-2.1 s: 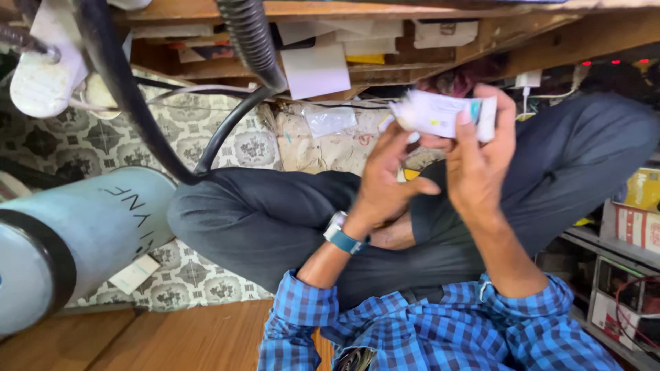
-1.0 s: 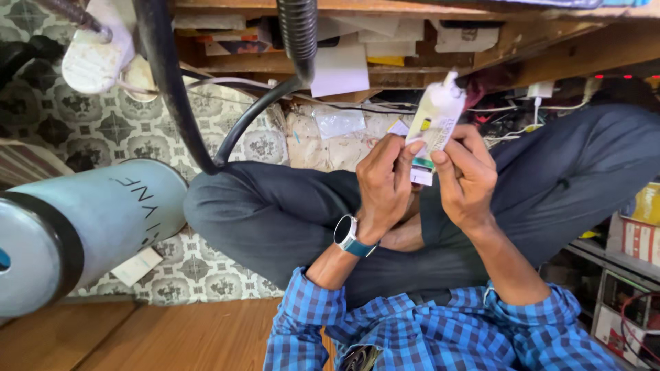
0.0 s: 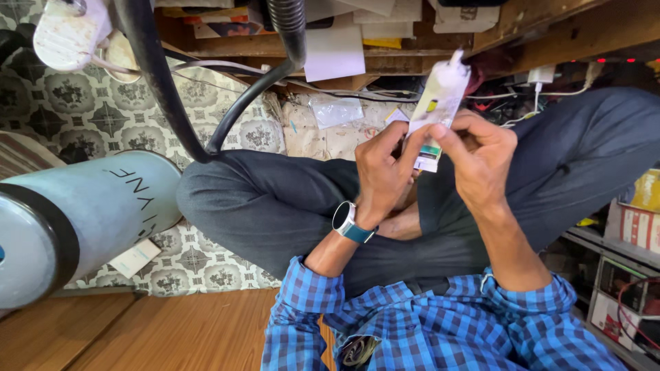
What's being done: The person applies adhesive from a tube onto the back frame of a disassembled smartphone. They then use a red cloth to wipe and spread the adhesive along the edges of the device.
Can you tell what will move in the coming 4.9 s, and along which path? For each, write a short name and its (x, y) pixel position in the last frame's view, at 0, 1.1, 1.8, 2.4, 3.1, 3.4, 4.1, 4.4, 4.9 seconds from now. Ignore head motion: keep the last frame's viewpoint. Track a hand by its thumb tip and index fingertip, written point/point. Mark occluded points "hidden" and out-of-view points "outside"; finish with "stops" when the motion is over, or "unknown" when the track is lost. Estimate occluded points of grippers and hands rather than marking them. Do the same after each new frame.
white adhesive tube: (437, 108) (456, 149) (577, 141) (568, 136) (614, 131) (640, 148) (463, 192) (424, 185) (418, 175)
black smartphone frame: hidden outside outside outside outside (527, 55) (408, 149) (398, 132) (409, 152)
left hand: (426, 129)/(420, 132) (436, 151)/(440, 131) outside outside (651, 21)/outside (442, 135)/(506, 24) (317, 147)/(405, 135) (312, 142)/(384, 131) (298, 144)/(409, 114)
right hand: (437, 130)/(436, 134) (466, 156)/(462, 123) (590, 162)/(575, 136) (585, 157)/(570, 125) (636, 159)/(602, 132) (651, 183)/(632, 147) (453, 202)/(465, 171) (411, 186)/(424, 162) (405, 174)/(425, 157)

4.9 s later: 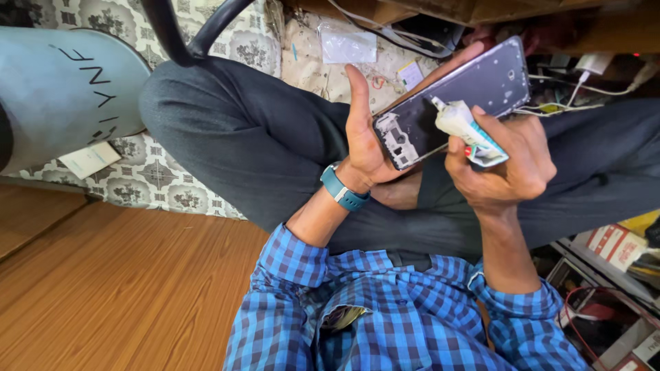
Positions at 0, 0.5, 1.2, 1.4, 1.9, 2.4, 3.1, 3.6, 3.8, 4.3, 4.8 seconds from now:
white adhesive tube: (467, 130) (463, 126) (460, 126) (454, 130) (454, 129) (461, 125) (463, 124) (487, 115) (483, 116) (501, 111) (511, 109)
left hand: (334, 61)/(476, 53) (337, 57)/(475, 52) (341, 57)/(475, 54) (341, 58)/(474, 52) (342, 59)/(473, 51) (345, 55)/(482, 48) (349, 57)/(480, 50) (353, 58)/(482, 54) (354, 60)/(481, 53) (361, 57)/(483, 58) (362, 55)/(487, 59)
right hand: (453, 126)/(482, 109) (453, 123)/(477, 108) (450, 124)/(472, 108) (449, 126)/(469, 112) (448, 124)/(469, 111) (458, 119)/(477, 107) (458, 120)/(480, 108) (480, 109)/(503, 99) (477, 113)/(500, 101) (491, 107)/(518, 97) (503, 103)/(529, 94)

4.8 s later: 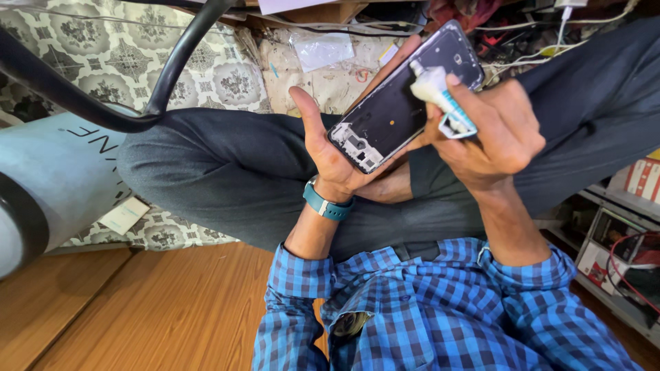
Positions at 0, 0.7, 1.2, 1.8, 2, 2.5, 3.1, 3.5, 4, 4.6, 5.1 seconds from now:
white adhesive tube: (441, 99) (444, 98) (457, 90) (458, 84) (470, 75) (465, 84) (480, 72) (533, 52) (459, 108) (476, 74) (390, 114)
black smartphone frame: (406, 97) (408, 98) (409, 99) (407, 98) (408, 98) (408, 99) (409, 100) (401, 93) (390, 101) (347, 77) (381, 86)
left hand: (280, 88)/(409, 53) (281, 89)/(411, 52) (281, 89)/(414, 50) (279, 86)/(412, 50) (280, 87)/(413, 50) (278, 86)/(413, 51) (276, 88)/(416, 49) (335, 98)/(405, 65) (333, 103)/(373, 56) (267, 104)/(326, 26) (332, 96)/(355, 37)
right hand: (434, 94)/(453, 80) (439, 95)/(458, 78) (448, 86)/(471, 70) (450, 80)/(474, 65) (459, 74)/(485, 59) (458, 78)/(480, 63) (469, 68)/(497, 54) (522, 63)/(533, 47) (484, 110)/(450, 93) (499, 83)/(479, 64) (372, 113)/(391, 87)

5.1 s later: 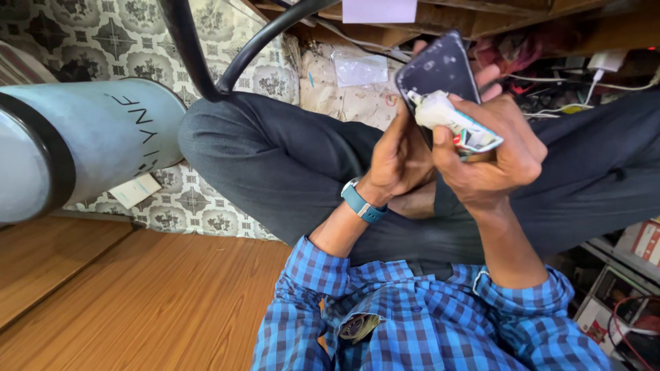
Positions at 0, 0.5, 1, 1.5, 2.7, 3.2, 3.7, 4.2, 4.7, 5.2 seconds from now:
white adhesive tube: (454, 122) (456, 115) (458, 116) (459, 119) (467, 111) (469, 109) (474, 108) (607, 123) (655, 112) outside
black smartphone frame: (445, 97) (454, 102) (458, 103) (459, 102) (463, 96) (466, 96) (468, 96) (459, 106) (465, 116) (453, 99)
left hand: (399, 97)/(427, 49) (411, 97)/(440, 57) (416, 99)/(446, 64) (419, 96)/(447, 52) (420, 98)/(444, 53) (423, 101)/(447, 55) (426, 101)/(449, 52) (418, 88)/(470, 61) (420, 92)/(480, 63) (410, 85)/(457, 51)
right hand: (436, 118)/(460, 96) (444, 110)/(466, 90) (445, 112)/(470, 93) (445, 116)/(472, 100) (453, 109)/(481, 93) (457, 107)/(487, 90) (460, 106)/(491, 88) (595, 138)/(582, 122) outside/(644, 120) outside

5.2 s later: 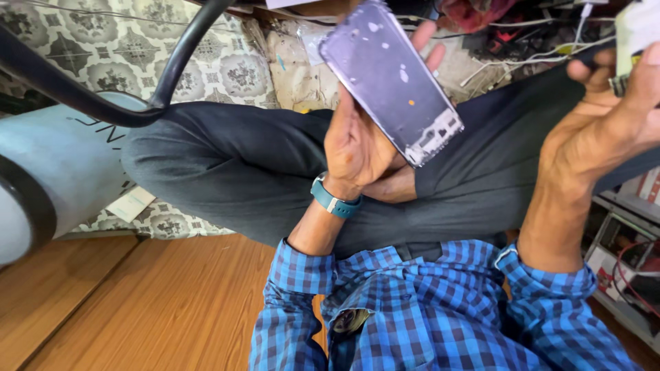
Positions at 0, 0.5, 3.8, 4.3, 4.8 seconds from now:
black smartphone frame: (392, 82) (372, 73) (381, 84) stops
left hand: (340, 76)/(389, 28) (323, 75)/(359, 19) (288, 82)/(382, 47) (286, 85)/(384, 49) (280, 90)/(392, 56)
right hand: (651, 66)/(633, 49) (654, 56)/(622, 53) (600, 104)/(576, 73) (610, 99)/(586, 65) (627, 90)/(600, 58)

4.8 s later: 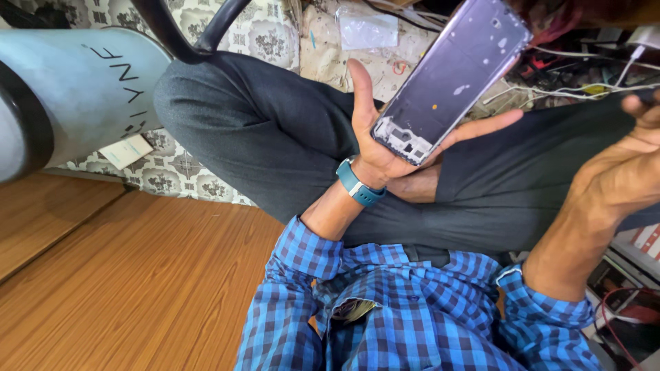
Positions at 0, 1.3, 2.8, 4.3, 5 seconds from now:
white adhesive tube: hidden (635, 100) (480, 135) (472, 140) (573, 118)
black smartphone frame: (452, 78) (452, 83) (474, 104) (476, 102) (470, 100)
left hand: (346, 57)/(470, 49) (352, 62)/(472, 49) (370, 69)/(468, 88) (373, 69)/(465, 91) (366, 64)/(482, 74)
right hand: outside (617, 108)/(625, 91) (470, 131)/(498, 115) (465, 134)/(489, 119) (557, 115)/(580, 106)

